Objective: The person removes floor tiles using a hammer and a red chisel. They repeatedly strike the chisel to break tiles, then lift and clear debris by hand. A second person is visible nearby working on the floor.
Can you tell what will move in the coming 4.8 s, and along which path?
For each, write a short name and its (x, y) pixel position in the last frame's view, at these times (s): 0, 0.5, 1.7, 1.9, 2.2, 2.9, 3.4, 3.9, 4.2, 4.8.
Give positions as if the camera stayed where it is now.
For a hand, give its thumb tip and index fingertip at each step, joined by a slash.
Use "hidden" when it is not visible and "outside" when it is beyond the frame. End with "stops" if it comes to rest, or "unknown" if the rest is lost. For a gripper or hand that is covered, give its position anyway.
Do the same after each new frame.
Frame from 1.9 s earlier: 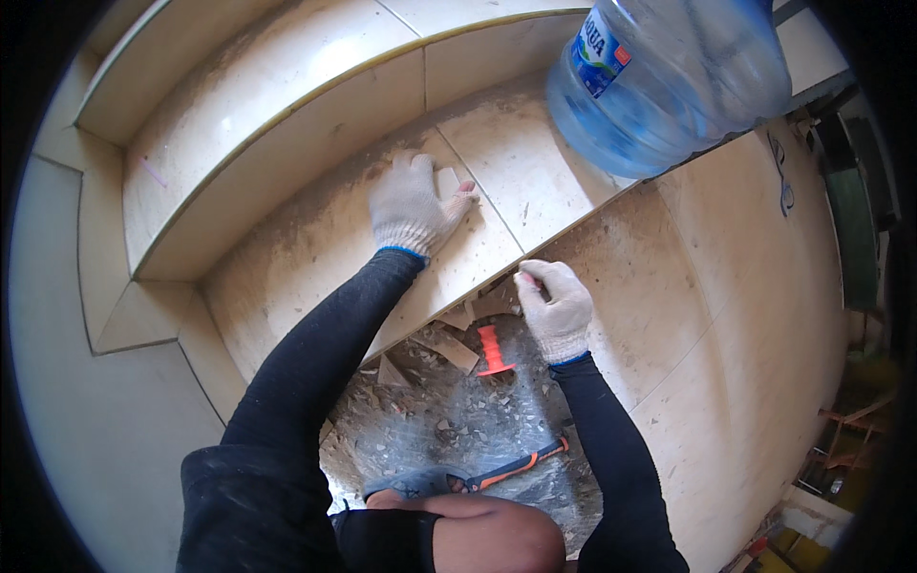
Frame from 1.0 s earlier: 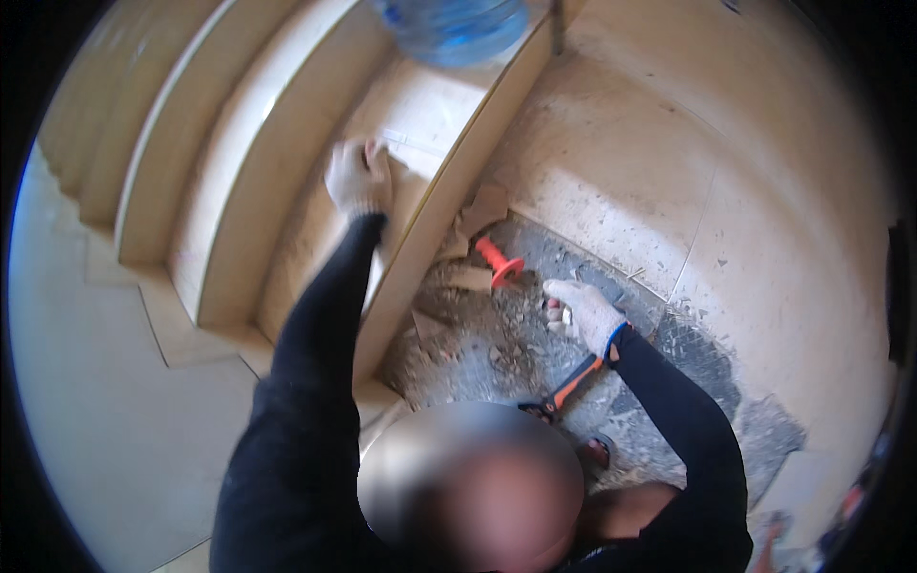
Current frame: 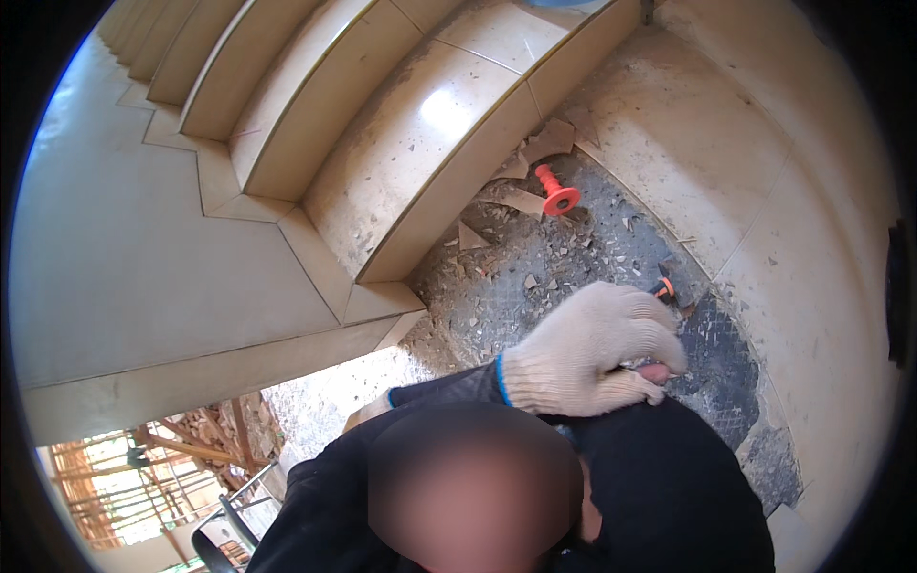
large angular tile shard: (550, 139) (550, 139) (586, 172) (566, 200) (436, 349) hidden hidden hidden hidden hidden
triangular tile shard: (470, 236) (470, 236) (467, 202) (445, 171) (528, 154) hidden hidden hidden hidden hidden
left hand: (654, 367)/(663, 347) (474, 277)/(465, 269) (479, 213)/(462, 209) (461, 181)/(442, 176) (557, 173)/(520, 154) (555, 222)/(547, 219) (676, 182)/(645, 136) (602, 221)/(598, 204) (516, 265)/(509, 260) (488, 279)/(456, 257)
right hand: (434, 335)/(434, 334) (555, 167)/(558, 153) (587, 167)/(592, 157) (571, 181)/(579, 164) (448, 300)/(451, 281) (567, 203)/(556, 190) (501, 264)/(495, 261) (561, 240)/(558, 233) (545, 229)/(547, 211) (531, 224)/(541, 205)

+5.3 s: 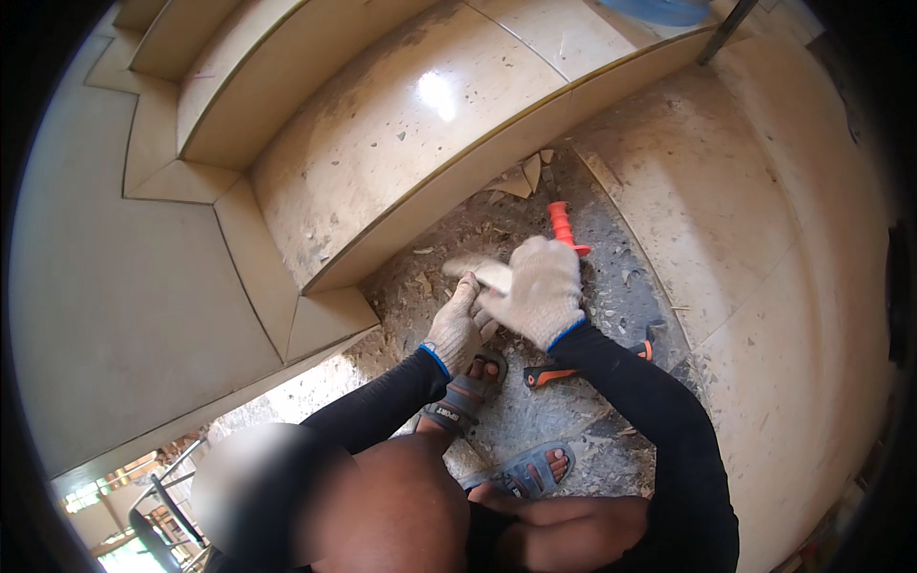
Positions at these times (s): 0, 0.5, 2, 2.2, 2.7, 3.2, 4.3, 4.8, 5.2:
long curved tile shard: (481, 271) (467, 300) (434, 279) (451, 303) (445, 307) (447, 307) (475, 319) (428, 314) hidden
small triangular tile shard: (512, 185) (512, 185) (463, 288) (463, 303) (464, 308) (466, 309) (474, 313) hidden hidden
narrow pointed tile shard: (532, 170) (532, 170) (532, 170) hidden hidden hidden (562, 187) hidden hidden
left hand: (468, 279)/(485, 284) (457, 291)/(467, 293) (438, 281)/(459, 277) (439, 294)/(456, 292) (443, 299)/(456, 297) (443, 300)/(456, 299) (429, 295)/(466, 295) (445, 353)/(443, 329) (307, 484)/(300, 466)
right hand: (491, 291)/(520, 269) (574, 212)/(588, 196) (473, 295)/(493, 278) (537, 175)/(565, 159) (535, 177)/(551, 163) (545, 168)/(551, 157) (571, 220)/(588, 222) (537, 287)/(548, 275) (558, 294)/(565, 283)

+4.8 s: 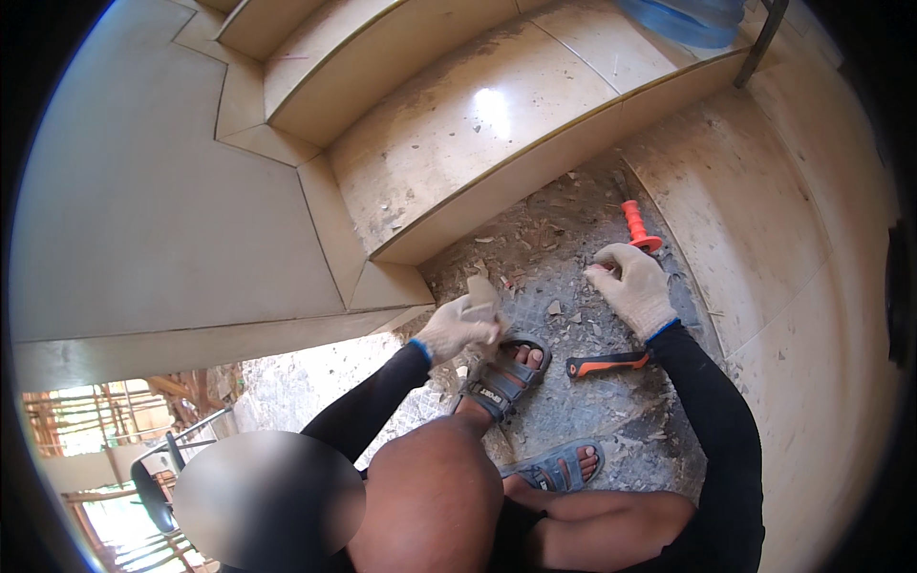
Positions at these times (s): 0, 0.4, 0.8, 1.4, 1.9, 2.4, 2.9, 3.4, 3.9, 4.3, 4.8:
red chisel with hand guard: (636, 226) (636, 226) (636, 226) (636, 226) (637, 237) (571, 237) (562, 240) (575, 229) (587, 221) (588, 216) (591, 214)
hammer with orange and black handle: (622, 361) (622, 361) (622, 361) (626, 361) (636, 362) (638, 374) (667, 345) (593, 306) (628, 296) (627, 288) (668, 283)
left hand: (494, 334)/(494, 314) (331, 459)/(327, 441) (298, 485)/(290, 476) (588, 265)/(623, 236) (627, 240)/(641, 235) (577, 267)/(589, 243) (566, 268)/(575, 252) (585, 257)/(589, 239) (587, 240)/(590, 220) (588, 236)/(588, 218) (591, 230)/(590, 215)
right hand: (586, 276)/(596, 268) (604, 290)/(611, 281) (612, 312)/(621, 303) (608, 373)/(618, 349) (641, 353)/(637, 376) (665, 350)/(660, 370) (645, 343)/(655, 333) (590, 286)/(590, 301) (620, 270)/(617, 281) (611, 263)/(614, 283) (659, 251)/(652, 267)

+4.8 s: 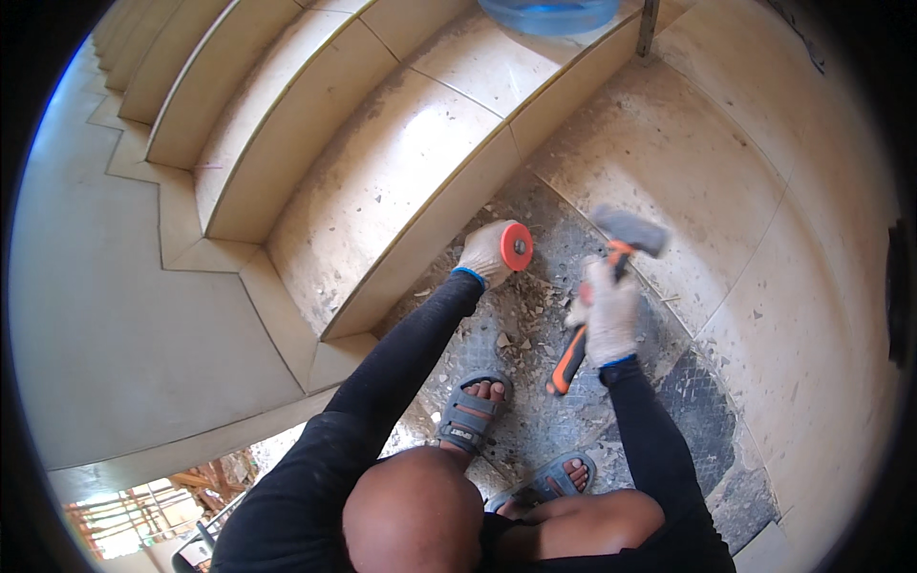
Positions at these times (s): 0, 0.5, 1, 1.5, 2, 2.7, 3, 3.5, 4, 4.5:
red chisel with hand guard: (509, 245) (509, 245) (508, 245) (510, 250) (496, 268) (515, 242) (521, 239) (501, 245) (496, 282) (468, 261)
hammer with orange and black handle: (602, 291) (632, 284) (654, 284) (617, 283) (601, 323) (634, 266) (593, 293) (559, 286) (569, 274) (571, 263)
left hand: (524, 253)/(519, 238) (522, 253)/(518, 238) (515, 254)/(514, 237) (513, 258)/(515, 239) (497, 279)/(492, 265) (519, 254)/(518, 240) (522, 247)/(517, 235) (509, 250)/(505, 236) (505, 294)/(507, 274) (483, 277)/(484, 252)
right hand: (585, 261)/(584, 278) (616, 258)/(610, 282) (657, 258)/(643, 274) (605, 253)/(598, 270) (584, 293)/(589, 300) (619, 236)/(615, 250) (577, 259)/(581, 273) (533, 266)/(541, 273) (554, 240)/(560, 247) (550, 251)/(554, 259)

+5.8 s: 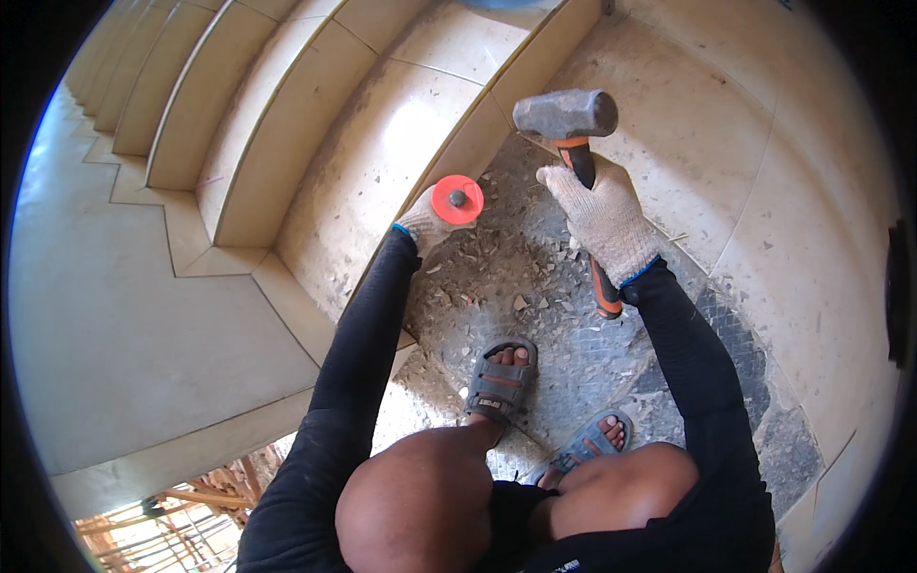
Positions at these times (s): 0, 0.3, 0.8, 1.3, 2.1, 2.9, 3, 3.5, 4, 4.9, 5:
red chisel with hand guard: (454, 203) (452, 209) (451, 208) (549, 249) (503, 373) (513, 377) (513, 376) (513, 375) (504, 375) (492, 368) (491, 364)
hammer with orange and black handle: (585, 189) (520, 237) (514, 240) (610, 289) (621, 282) stops
left hand: (471, 220)/(473, 200) (472, 225)/(474, 200) (478, 218)/(481, 200) (553, 255)/(556, 243) (509, 382)/(505, 367) (517, 378)/(521, 365) (516, 376)/(521, 364) (518, 378)/(514, 368) (520, 364)/(515, 363) (507, 359)/(498, 356) (504, 355)/(495, 351)
right hand: (545, 180)/(553, 187) (489, 226)/(500, 232) (488, 239)/(501, 240) (588, 264)/(593, 276) (592, 282)/(599, 270) (460, 235)/(462, 224) (452, 246)/(456, 235) (501, 208)/(501, 196) (494, 217)/(494, 208) (597, 552)/(610, 533) (611, 551)/(619, 543)

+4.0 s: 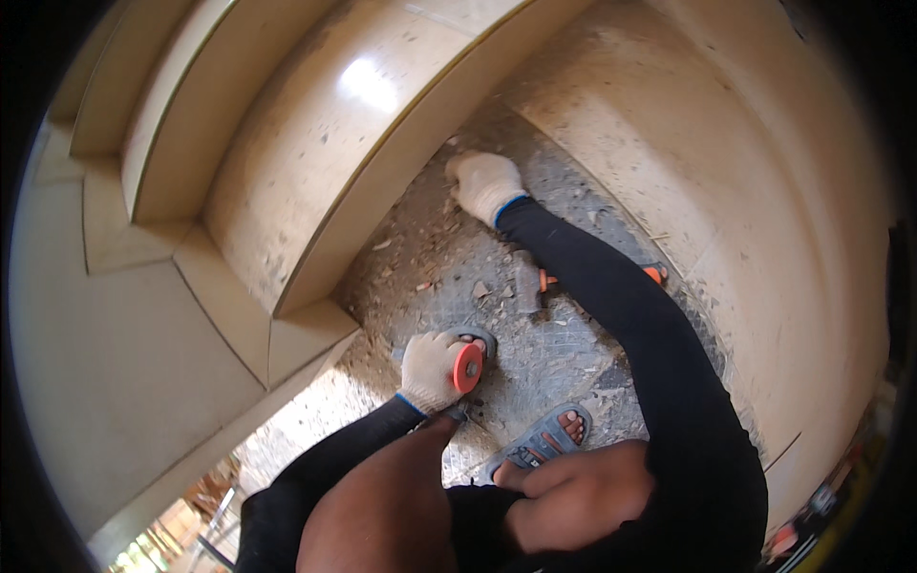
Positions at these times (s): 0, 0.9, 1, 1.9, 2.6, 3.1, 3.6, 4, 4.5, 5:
red chisel with hand guard: (460, 367) (446, 358) (445, 353) (437, 345) (448, 318) (460, 293) (681, 439) (675, 462) (683, 448) (684, 443)
hammer with orange and black handle: (585, 278) (585, 278) (585, 278) (565, 312) (628, 483) (675, 411) (631, 455) (607, 480) (626, 497) (648, 496)
left hand: (478, 355)/(472, 353) (463, 348)/(452, 344) (459, 343)/(450, 339) (457, 314)/(451, 307) (460, 305)/(458, 296) (475, 295)/(476, 283) (677, 442)/(681, 445) (670, 467)/(677, 469) (680, 453)/(688, 457) (673, 452)/(682, 450)
right hand: (454, 187)/(455, 176) (577, 564)/(586, 542) (584, 554)/(589, 544) (557, 321)/(560, 320) (626, 473)/(619, 485) (677, 413)/(664, 422) (636, 455)/(625, 455) (608, 479)/(598, 476) (624, 491)/(619, 490) (649, 489)/(653, 487)

